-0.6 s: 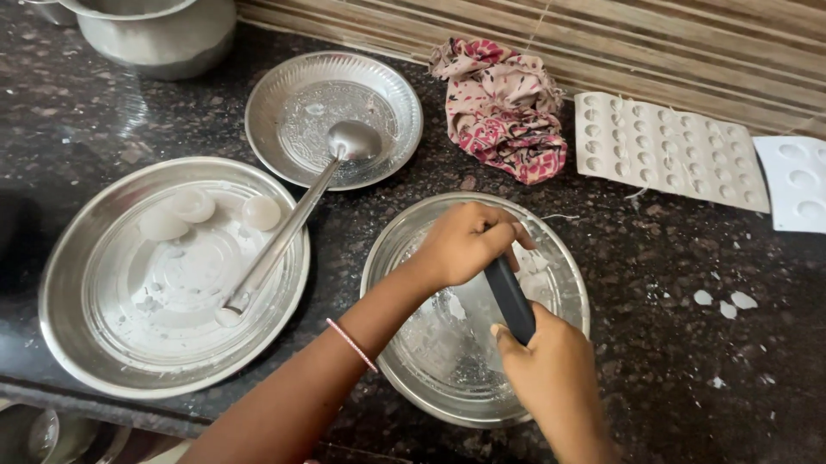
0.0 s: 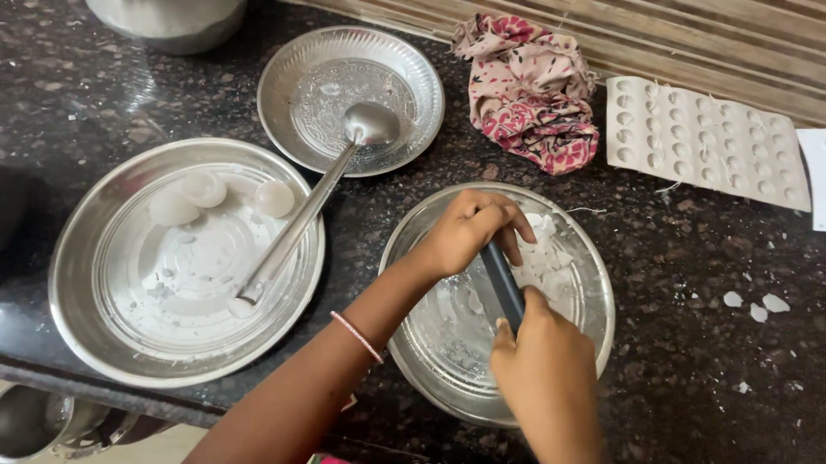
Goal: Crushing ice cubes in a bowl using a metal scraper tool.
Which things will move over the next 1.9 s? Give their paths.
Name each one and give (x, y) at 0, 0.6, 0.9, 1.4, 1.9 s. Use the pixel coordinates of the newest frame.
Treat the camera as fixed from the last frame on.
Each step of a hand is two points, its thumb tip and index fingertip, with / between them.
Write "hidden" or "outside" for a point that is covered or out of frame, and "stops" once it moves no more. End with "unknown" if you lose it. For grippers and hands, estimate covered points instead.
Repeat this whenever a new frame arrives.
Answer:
metal scraper with black handle: (501, 284) (488, 278) (509, 288) (471, 267) (573, 262)
left hand: (509, 213)/(526, 240) (487, 211)/(502, 240) (515, 223)/(518, 247) (471, 206)/(484, 236) (472, 229)/(469, 211)
right hand: (501, 324)/(524, 305) (503, 325)/(517, 284) (500, 325)/(523, 303) (486, 313)/(499, 269) (567, 307)/(587, 287)

